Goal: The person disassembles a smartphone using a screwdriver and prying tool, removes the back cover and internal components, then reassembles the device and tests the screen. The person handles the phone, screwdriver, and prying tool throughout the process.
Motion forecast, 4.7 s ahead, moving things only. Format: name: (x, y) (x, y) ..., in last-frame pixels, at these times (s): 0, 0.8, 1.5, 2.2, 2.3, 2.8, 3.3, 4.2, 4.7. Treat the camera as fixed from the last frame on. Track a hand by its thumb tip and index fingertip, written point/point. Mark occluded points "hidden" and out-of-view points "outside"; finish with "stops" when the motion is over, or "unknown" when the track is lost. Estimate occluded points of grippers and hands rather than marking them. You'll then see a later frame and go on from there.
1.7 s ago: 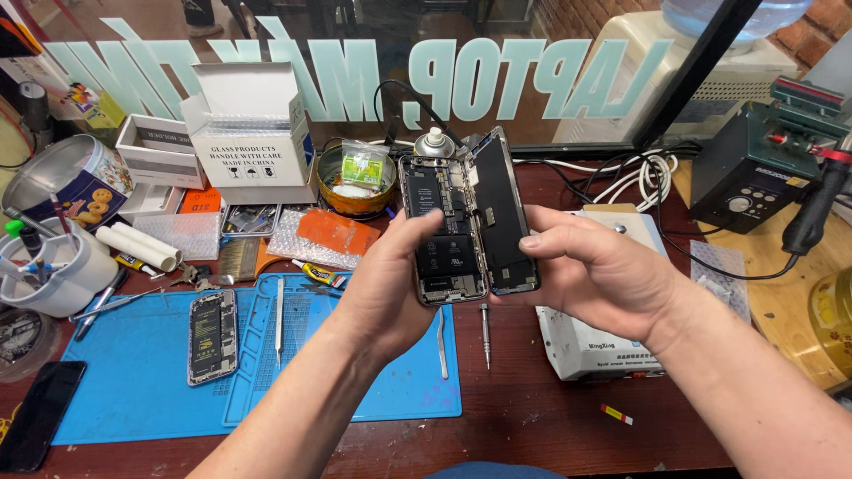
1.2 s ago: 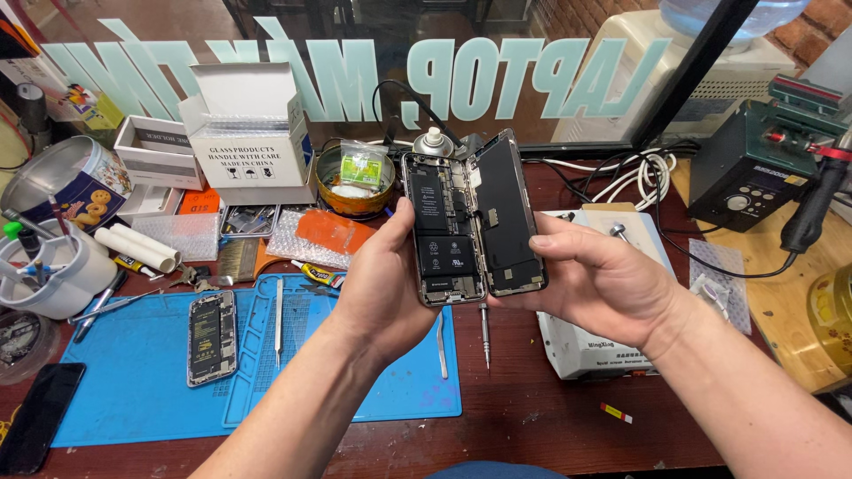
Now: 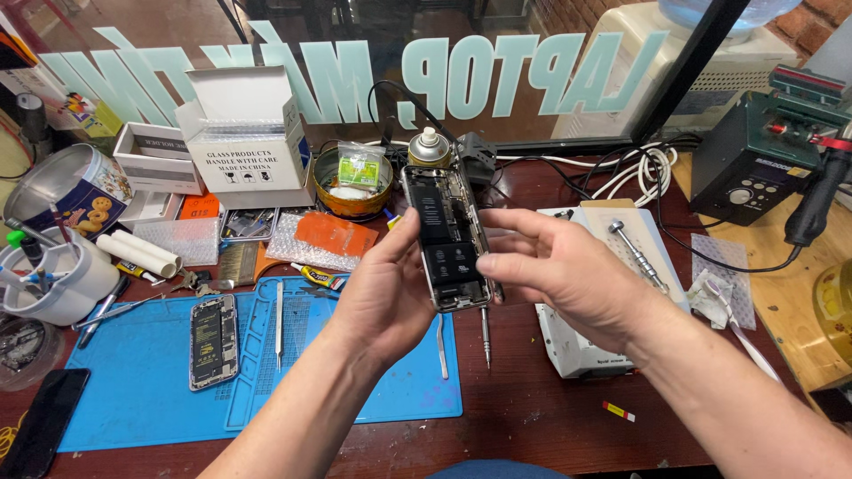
white iPhone with loose screen: (447, 237) (477, 231) (508, 221) (480, 236) (480, 241) (477, 247) (456, 239) (447, 241) (464, 258)
left hand: (413, 205)/(452, 205) (432, 199)/(441, 186) (454, 189)/(453, 164) (497, 235)/(459, 162) (478, 213)/(443, 167) (462, 194)/(461, 199) (417, 210)/(450, 241) (412, 214)/(451, 234) (446, 207)/(446, 216)
right hand: (487, 263)/(472, 220) (502, 257)/(460, 223) (563, 254)/(488, 229) (499, 302)/(477, 207) (499, 290)/(475, 213) (501, 242)/(471, 234) (505, 221)/(473, 255) (493, 228)/(470, 251) (474, 246)/(455, 259)

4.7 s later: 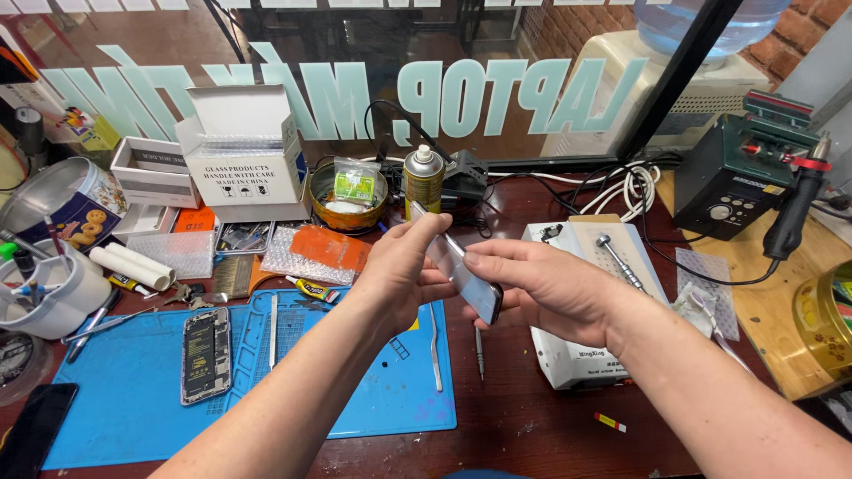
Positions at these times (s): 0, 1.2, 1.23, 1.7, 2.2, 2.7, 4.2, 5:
white iPhone with loose screen: (459, 267) (475, 223) (475, 223) (466, 226) (452, 234) (446, 223) (471, 228) (489, 224)
left hand: (442, 219)/(442, 227) (410, 204)/(469, 207) (410, 204)/(469, 207) (399, 187)/(473, 201) (412, 183)/(444, 205) (412, 165)/(426, 192) (482, 228)/(487, 182) (500, 255)/(507, 170)
right hand: (469, 255)/(451, 269) (508, 195)/(427, 202) (508, 196)/(427, 203) (518, 209)/(449, 229) (515, 233)/(506, 238) (526, 238)/(501, 229) (481, 301)/(511, 211) (478, 294)/(528, 197)

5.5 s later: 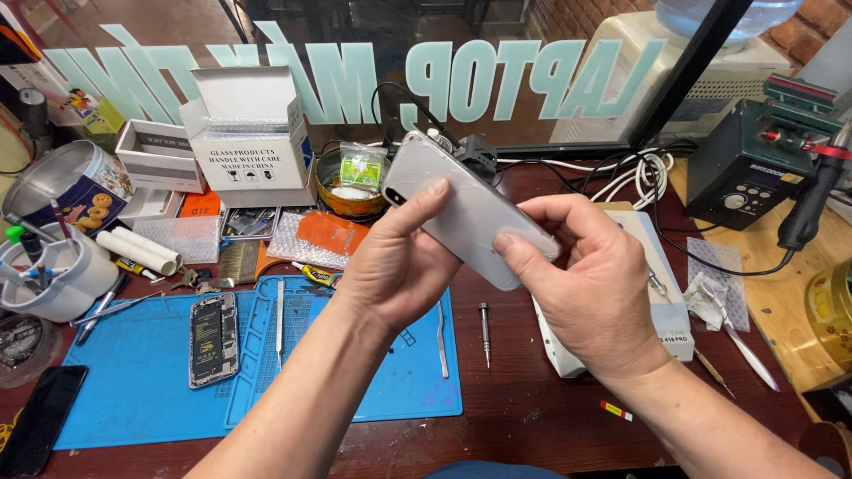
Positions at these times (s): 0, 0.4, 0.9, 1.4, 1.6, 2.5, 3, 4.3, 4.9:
white iPhone with loose screen: (469, 210) (463, 211) (454, 215) (466, 237) (462, 238) (468, 207) (463, 217) (495, 217) (478, 230)
left hand: (438, 182)/(457, 171) (425, 178)/(441, 167) (416, 177)/(449, 178) (435, 206)/(462, 207) (436, 207)/(463, 211) (410, 171)/(436, 162) (428, 174)/(431, 165) (441, 189)/(450, 173) (438, 205)/(463, 206)
right hand: (503, 242)/(511, 219) (477, 254)/(496, 218) (479, 267)/(478, 201) (474, 265)/(484, 190) (471, 268)/(483, 194) (532, 244)/(512, 228) (522, 241)/(493, 233) (554, 217)/(486, 227) (519, 237)/(493, 221)

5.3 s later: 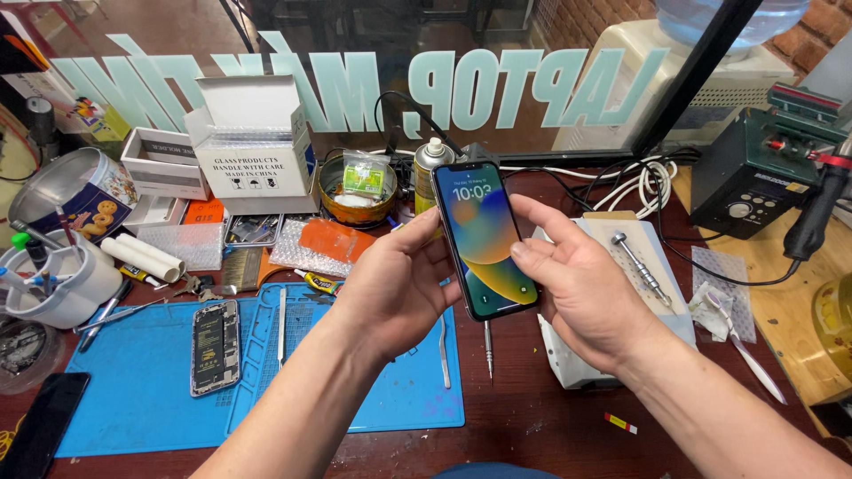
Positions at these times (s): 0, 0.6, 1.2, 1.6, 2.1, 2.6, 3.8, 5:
white iPhone with loose screen: (485, 239) (476, 237) (479, 242) (478, 244) (477, 246) (476, 246) (481, 247) (506, 284)
thick silver precision screwdriver: (643, 270) (643, 270) (643, 270) (643, 270) (643, 270) (643, 270) (643, 270) (633, 254)
left hand: (432, 211)/(465, 212) (423, 210)/(456, 209) (423, 214)/(458, 213) (425, 215)/(460, 217) (424, 216)/(456, 218) (425, 217)/(457, 217) (471, 246)/(473, 225) (489, 257)/(504, 259)
right hand: (517, 246)/(500, 207) (508, 244)/(493, 201) (509, 253)/(496, 207) (509, 255)/(494, 207) (507, 259)/(495, 210) (507, 257)/(493, 211) (471, 305)/(504, 224) (628, 271)/(638, 258)

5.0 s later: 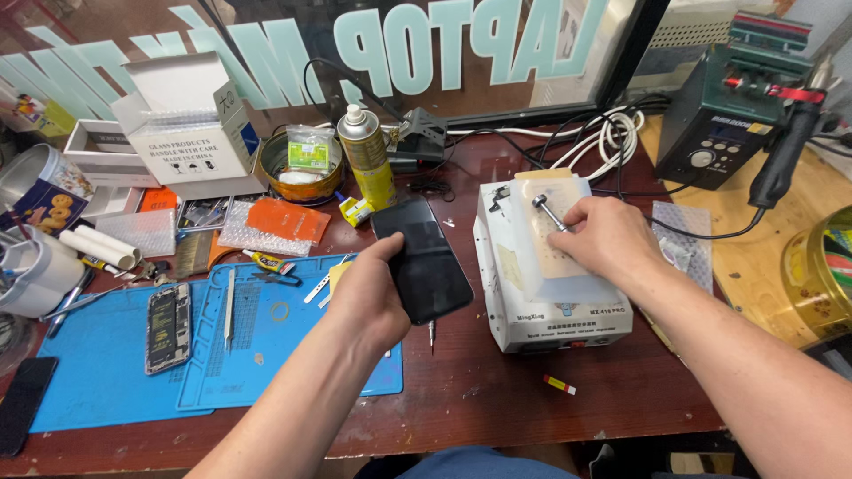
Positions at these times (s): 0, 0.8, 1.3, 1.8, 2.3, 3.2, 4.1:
white iPhone with loose screen: (422, 261) (281, 304) (390, 238) (537, 228) (562, 241) (553, 242) (539, 237)
thick silver precision screwdriver: (558, 224) (415, 303) (407, 309) stops
left hand: (401, 235)/(421, 235) (250, 286)/(267, 280) (370, 234)/(379, 238) (488, 227)/(488, 237) (522, 259)/(481, 232) (521, 203)/(515, 215) (510, 203)/(519, 201)
right hand: (556, 241)/(569, 227) (419, 298)/(428, 307) (414, 265)/(428, 219) (575, 269)/(568, 200) (610, 263)/(582, 211) (616, 205)/(612, 185) (553, 246)/(541, 224)

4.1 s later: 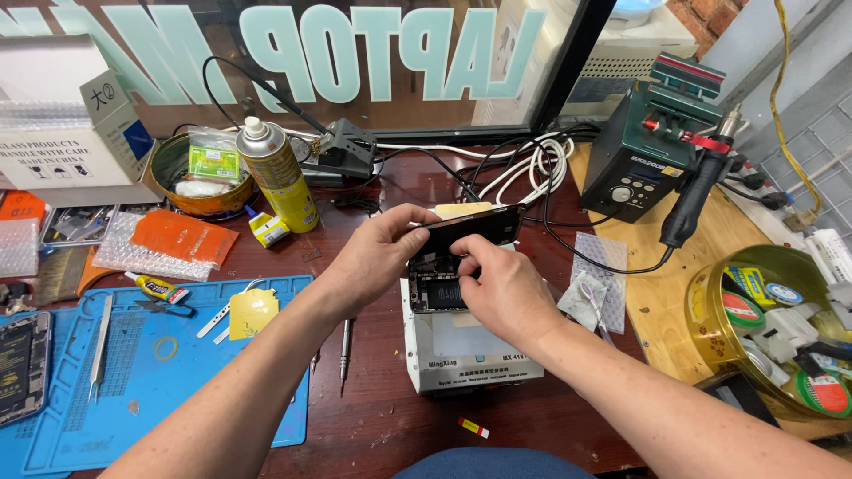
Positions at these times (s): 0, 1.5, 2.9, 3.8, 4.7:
left hand: (426, 233)/(437, 229) (424, 219)/(441, 220) stops
right hand: (469, 280)/(458, 255) (474, 273)/(475, 264) (470, 261)/(467, 254) (477, 270)/(478, 271) (466, 273)/(470, 265)

